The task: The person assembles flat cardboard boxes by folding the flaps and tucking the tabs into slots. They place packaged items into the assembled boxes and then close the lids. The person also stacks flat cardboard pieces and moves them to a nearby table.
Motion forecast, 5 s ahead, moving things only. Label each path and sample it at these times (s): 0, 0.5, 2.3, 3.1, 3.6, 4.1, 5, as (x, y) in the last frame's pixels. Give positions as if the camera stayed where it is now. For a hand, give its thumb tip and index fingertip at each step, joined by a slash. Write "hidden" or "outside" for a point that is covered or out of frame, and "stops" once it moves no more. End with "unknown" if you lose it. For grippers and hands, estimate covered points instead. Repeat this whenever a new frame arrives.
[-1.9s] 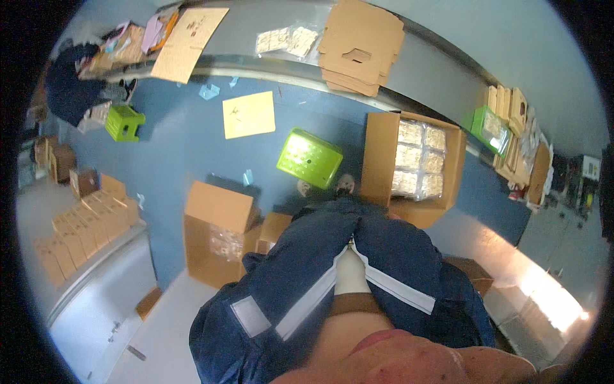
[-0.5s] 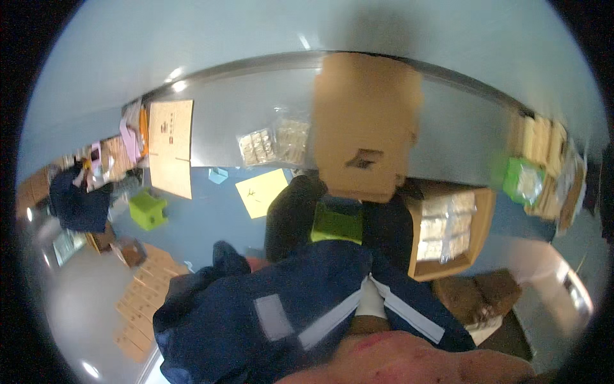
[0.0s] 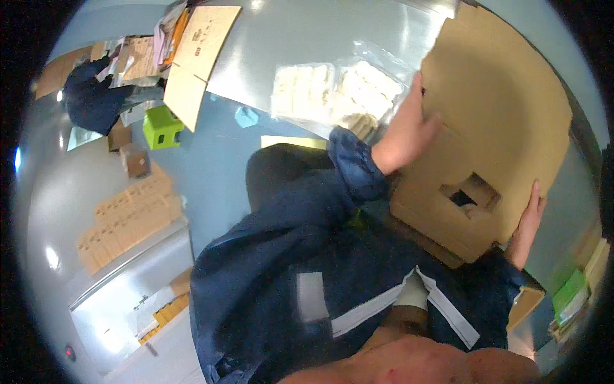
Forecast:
cardboard box with window lid: (485, 134) (489, 124) (464, 222) (469, 214) (464, 220) (459, 221) (463, 206)
left hand: (440, 118)/(418, 70) (437, 94)/(426, 71) (410, 134)/(421, 108) (474, 190)/(469, 181) (472, 189)/(469, 187) (456, 198)/(449, 188) (464, 90)/(462, 82)
right hand: (538, 183)/(537, 188) (535, 155)/(550, 152) (525, 223)/(533, 201) (497, 202)/(500, 206) (489, 207)/(491, 211) (479, 204)/(482, 207) (540, 157)/(547, 143)

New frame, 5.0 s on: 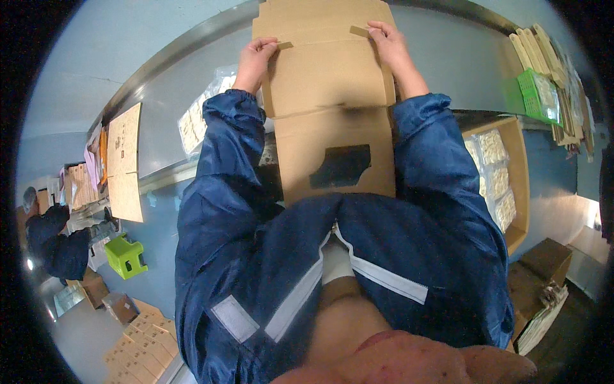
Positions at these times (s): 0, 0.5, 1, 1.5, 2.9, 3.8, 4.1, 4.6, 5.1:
cardboard box with window lid: (332, 101) (329, 99) (315, 112) (324, 107) (328, 105) (329, 106) (326, 109) (345, 106) (333, 107)
clear packet of pale slices: (193, 125) (193, 125) (193, 125) (193, 125) (199, 97) (322, 52) (318, 64) (328, 61) (328, 61)
left hand: (276, 42)/(277, 41) (279, 40)/(269, 25) (304, 55)/(297, 46) (304, 44)/(304, 39) (180, 139)/(180, 138) (273, 57)/(270, 33) (281, 46)/(287, 41) (262, 53)/(264, 43) (273, 58)/(266, 43)
right hand: (366, 32)/(367, 22) (366, 28)/(378, 5) (355, 49)/(363, 46) (346, 40)/(347, 32) (231, 93)/(231, 80) (359, 11)/(355, 19) (337, 27)/(353, 22) (377, 40)/(377, 30) (374, 40)/(379, 33)

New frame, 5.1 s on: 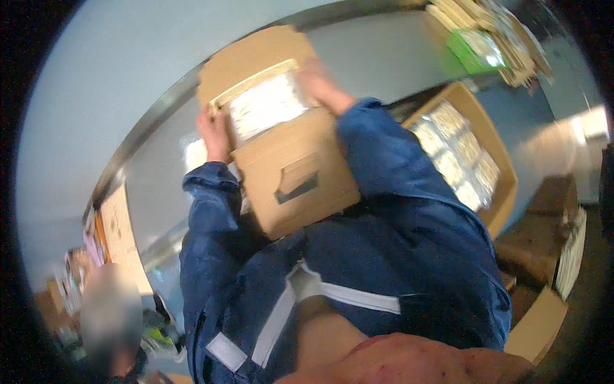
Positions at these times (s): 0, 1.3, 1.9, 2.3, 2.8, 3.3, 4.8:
cardboard box with window lid: (280, 144) (253, 104) (262, 109) (268, 117) (272, 117) (274, 118) (145, 172)
clear packet of pale slices: (266, 106) (261, 100) (268, 110) (278, 124) (286, 129) (285, 124) hidden
flat cardboard box blank with window: (251, 53) (251, 53) (251, 53) (251, 53) (251, 53) (251, 53) (266, 105)
left hand: (218, 119)/(209, 107) (220, 123)/(213, 125) (217, 92)/(210, 94) (228, 95)/(231, 101) (229, 95)/(229, 101) (238, 95)/(236, 100) (210, 109)/(207, 109)
right hand: (295, 71)/(299, 62) (299, 88)/(307, 61) (268, 84)/(266, 73) (278, 78)/(280, 78) (285, 67)/(289, 78) (284, 82)/(291, 83) (285, 66)/(305, 53)

